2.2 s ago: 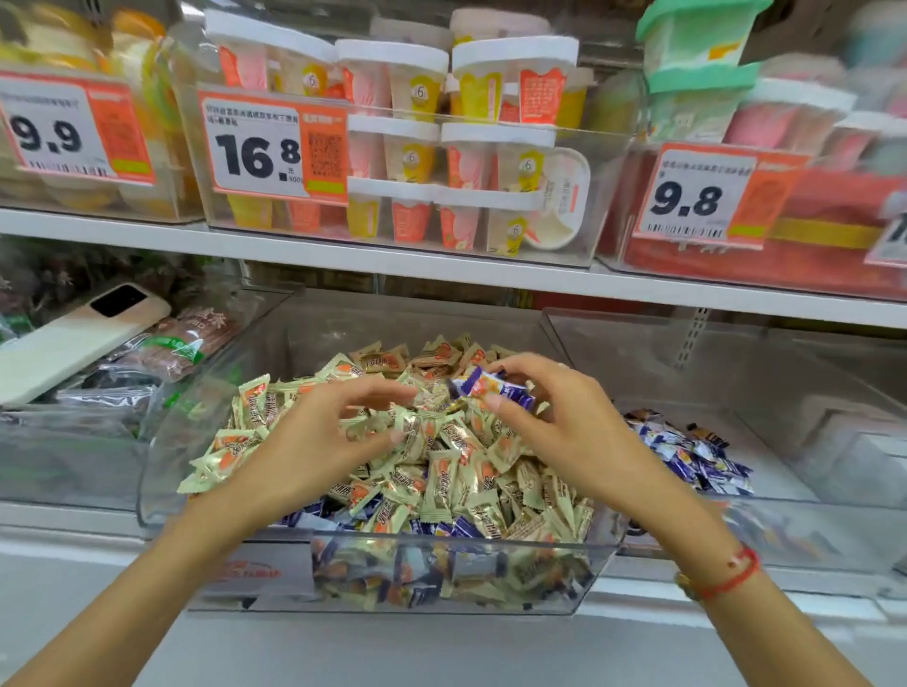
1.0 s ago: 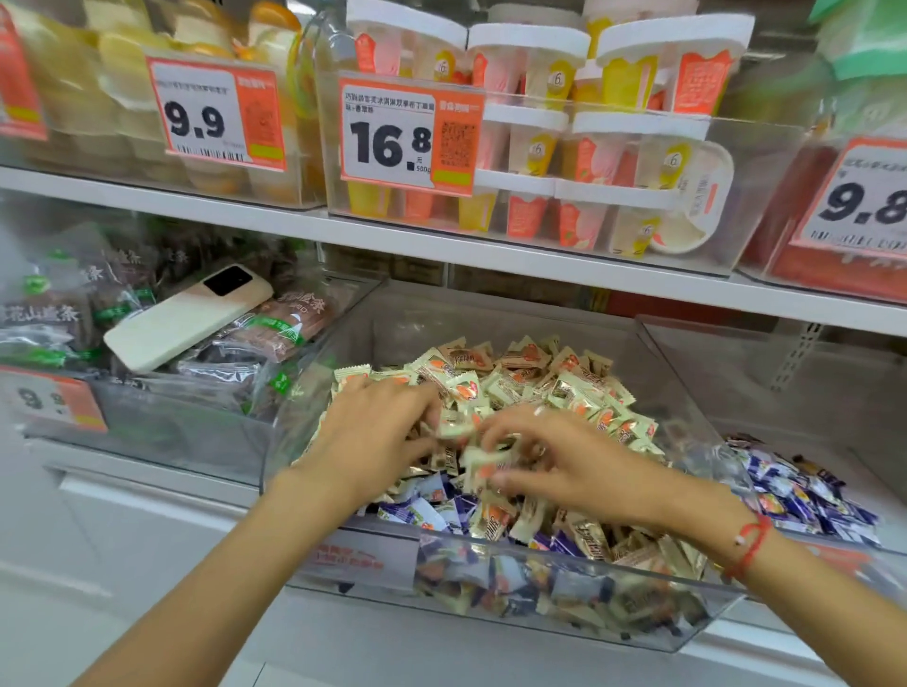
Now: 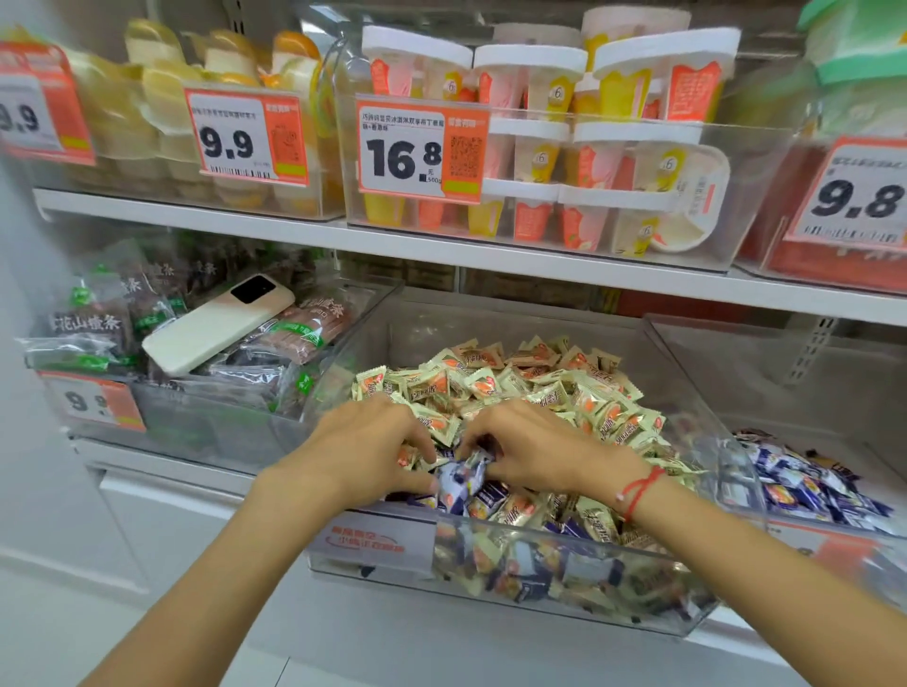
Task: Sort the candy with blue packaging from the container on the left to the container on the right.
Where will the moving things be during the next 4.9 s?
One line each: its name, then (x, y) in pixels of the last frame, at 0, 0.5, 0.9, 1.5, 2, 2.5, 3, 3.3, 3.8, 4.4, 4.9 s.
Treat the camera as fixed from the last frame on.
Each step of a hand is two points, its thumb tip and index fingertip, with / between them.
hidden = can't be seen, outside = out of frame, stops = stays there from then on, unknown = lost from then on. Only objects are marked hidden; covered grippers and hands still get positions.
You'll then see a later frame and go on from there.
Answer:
blue-wrapped candy: hidden hidden (431, 389) (503, 412) (804, 407) hidden hidden hidden hidden hidden hidden
blue-wrapped candy: hidden hidden (467, 477) (774, 389) (855, 498) hidden hidden hidden hidden hidden hidden
blue-wrapped candy: hidden hidden hidden hidden hidden hidden hidden (553, 415) (531, 403) hidden hidden
blue-wrapped candy: hidden hidden hidden hidden hidden hidden hidden (433, 435) (494, 405) hidden hidden
left hand: (447, 479)/(441, 451) (469, 508)/(459, 483) (439, 394)/(422, 393) (508, 417)/(500, 398) (823, 404)/(823, 394) (461, 430)/(489, 406) (447, 455)/(439, 441) (453, 429)/(456, 409) (505, 406)/(497, 396) (497, 439)/(508, 398) (473, 460)/(489, 399)
right hand: (469, 464)/(456, 454) (488, 454)/(463, 444) (454, 503)/(445, 458) (746, 390)/(732, 371) (805, 478)/(783, 453) (632, 428)/(613, 399) (479, 473)/(465, 449) (529, 436)/(535, 426) (512, 412)/(493, 395) (747, 449)/(723, 410) (534, 459)/(510, 436)

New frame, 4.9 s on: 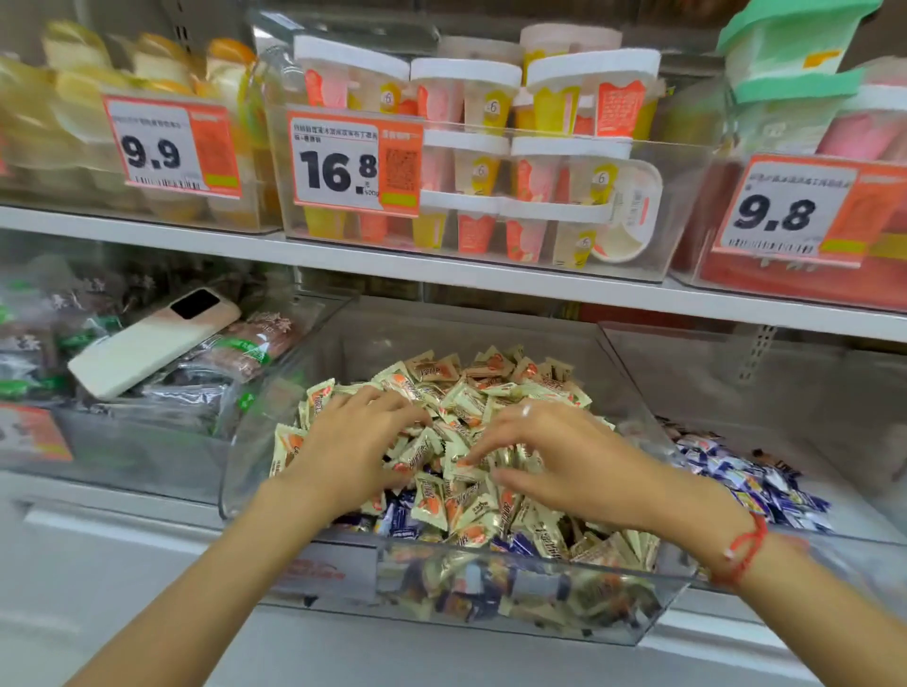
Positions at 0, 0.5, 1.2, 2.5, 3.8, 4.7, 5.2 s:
blue-wrapped candy: hidden hidden hidden (485, 522) (407, 426) hidden hidden
left hand: (423, 476)/(440, 411) (387, 423)/(399, 400) (389, 430)/(411, 401) (483, 525)/(473, 504) (407, 425)/(404, 407) (527, 507)/(551, 440) (425, 455)/(438, 422)
right hand: (479, 473)/(456, 451) (472, 400)/(438, 389) (407, 482)/(390, 439) (482, 465)/(467, 459) (463, 465)/(476, 448) (669, 440)/(667, 423) (537, 424)/(514, 407)

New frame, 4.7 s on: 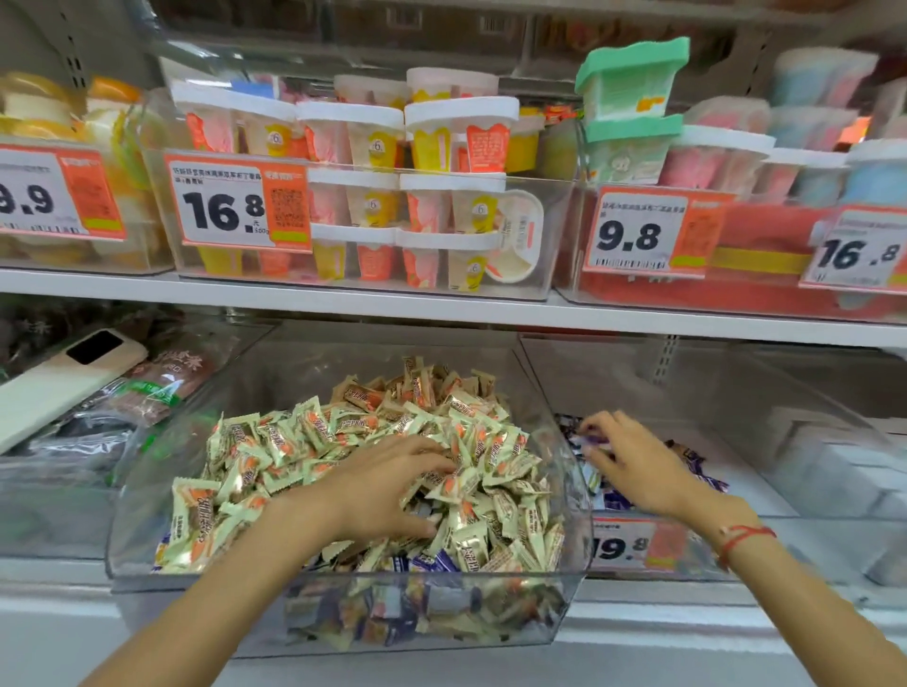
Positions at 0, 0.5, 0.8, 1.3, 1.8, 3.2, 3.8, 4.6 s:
blue-wrapped candy: hidden hidden hidden (370, 490) (301, 432) (586, 395) hidden hidden
left hand: (446, 523)/(468, 454) (343, 483)/(357, 447) (275, 460)/(322, 434) (309, 479)/(326, 467) (316, 424)/(309, 439) (390, 511)/(405, 461) (381, 529)/(395, 475) (325, 430)/(331, 402)
right hand: (580, 442)/(581, 425) (438, 443)/(417, 428) (355, 494)/(370, 493) (367, 495)/(366, 478) (335, 472)/(336, 437) (586, 412)/(597, 400) (591, 440)/(539, 404) (405, 469)/(374, 440)

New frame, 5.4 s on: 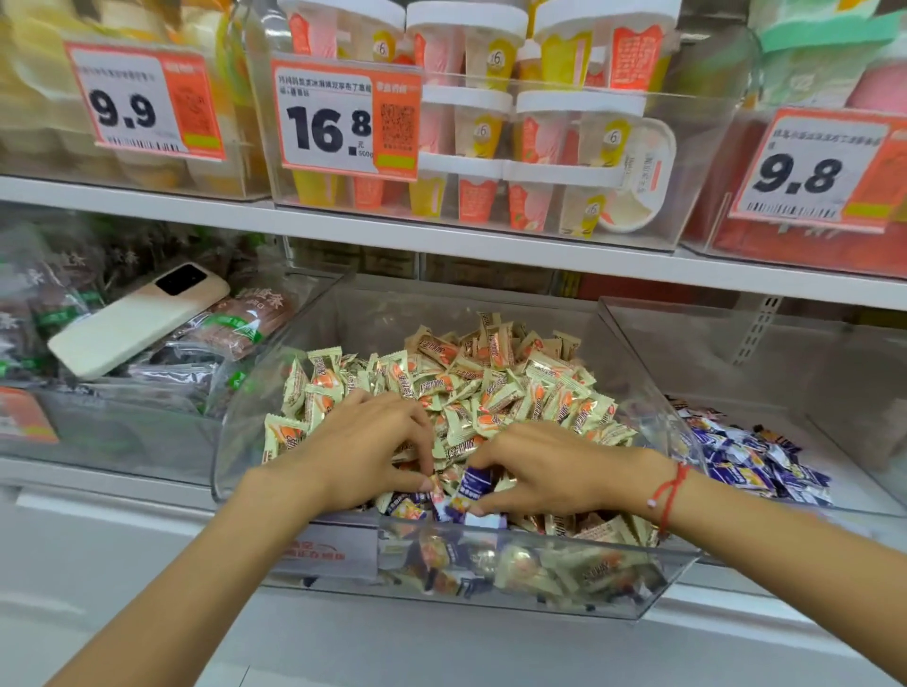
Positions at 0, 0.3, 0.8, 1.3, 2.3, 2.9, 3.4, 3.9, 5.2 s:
bunch of blue-wrapped candies: (472, 487) (484, 419) (571, 395) hidden hidden hidden hidden hidden hidden
blue-wrapped candy: hidden hidden hidden hidden (398, 441) (501, 404) (689, 410) hidden hidden
blue-wrapped candy: hidden hidden hidden hidden (461, 485) (548, 418) hidden hidden hidden
left hand: (445, 486)/(435, 474) (444, 453)/(438, 442) (442, 449)/(445, 446) (446, 490)/(456, 456) (415, 444)/(417, 439) (489, 416)/(489, 390) (446, 471)/(477, 444) (445, 458)/(460, 423) (443, 418)/(436, 394)
right hand: (465, 509)/(489, 497) (478, 417)/(484, 421) (569, 397)/(559, 394) (720, 412)/(717, 401) (451, 499)/(432, 478) (483, 407)/(470, 381) (685, 410)/(681, 402) (491, 478)/(470, 469) (562, 359)/(557, 336)

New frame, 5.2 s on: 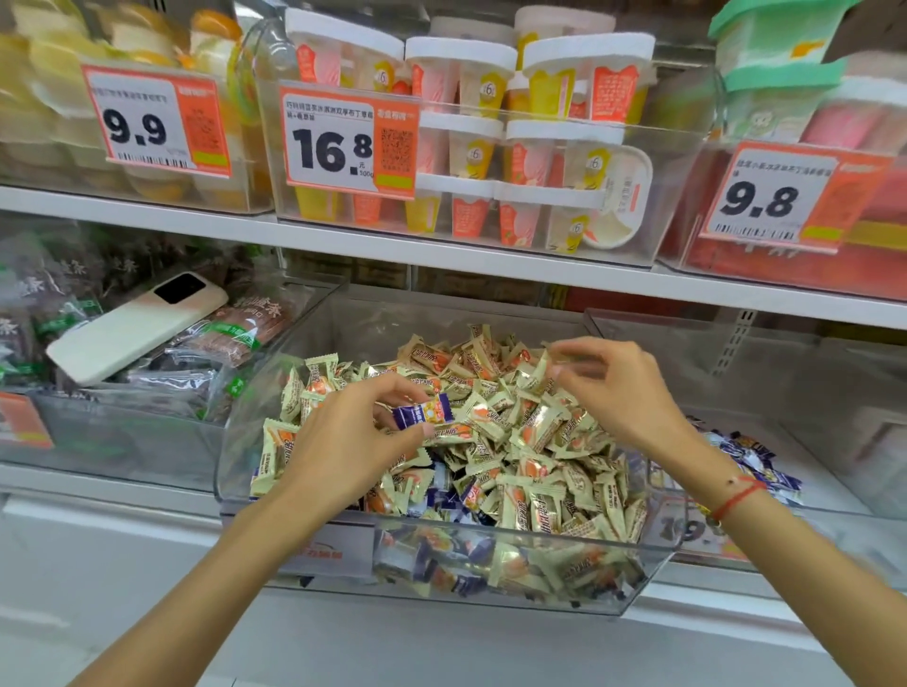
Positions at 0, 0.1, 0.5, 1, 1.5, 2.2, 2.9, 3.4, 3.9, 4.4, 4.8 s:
blue-wrapped candy: (422, 412) (423, 407) (409, 415) (440, 399) (537, 440) (792, 429) hidden hidden hidden hidden hidden
blue-wrapped candy: hidden hidden hidden hidden hidden hidden hidden hidden (441, 429) (390, 411) (388, 405)
left hand: (436, 423)/(430, 399) (432, 417)/(430, 396) (419, 427)/(418, 404) (450, 411)/(447, 386) (447, 525)/(471, 498) (746, 408)/(741, 392) (427, 489)/(438, 430) (406, 451)/(417, 430) (448, 416)/(449, 405) (403, 411)/(402, 388) (401, 408)/(398, 392)
right hand: (549, 367)/(544, 345) (522, 399)/(515, 354) (450, 535)/(445, 490) (504, 402)/(491, 388) (525, 428)/(524, 435) (768, 423)/(762, 423) (485, 447)/(458, 425) (440, 523)/(435, 489) (450, 429)/(457, 436) (440, 530)/(438, 506) (440, 496)/(429, 487)

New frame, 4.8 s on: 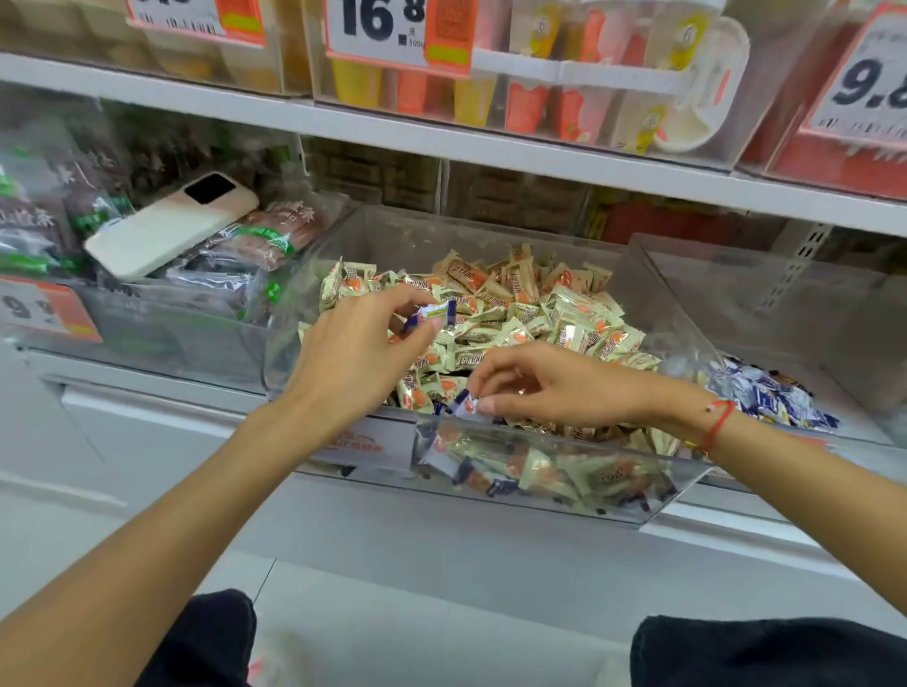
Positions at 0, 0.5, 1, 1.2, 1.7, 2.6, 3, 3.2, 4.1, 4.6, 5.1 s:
blue-wrapped candy: (429, 314) (427, 316) (510, 308) (743, 324) hidden hidden hidden hidden hidden hidden hidden
blue-wrapped candy: (465, 405) (457, 400) (702, 335) (858, 336) hidden hidden hidden hidden hidden hidden hidden
blue-wrapped candy: hidden hidden hidden hidden hidden hidden hidden hidden (413, 293) (301, 268) (304, 274)
left hand: (443, 317)/(439, 303) (439, 318)/(436, 303) (526, 314)/(537, 289) (743, 316)/(755, 292) (721, 329)/(735, 290) (300, 282)/(302, 248) (303, 277)/(302, 243) (307, 272)/(307, 243) (438, 294)/(436, 276) (321, 272)/(308, 262) (326, 279)/(311, 266)
right hand: (478, 407)/(466, 398) (444, 419)/(438, 399) (660, 355)/(668, 332) (803, 343)/(833, 331) (786, 383)/(776, 343) (388, 401)/(336, 344) (525, 309)/(467, 286) (486, 317)/(418, 302) (408, 314)/(416, 293) (344, 376)/(312, 347) (460, 348)/(431, 324)

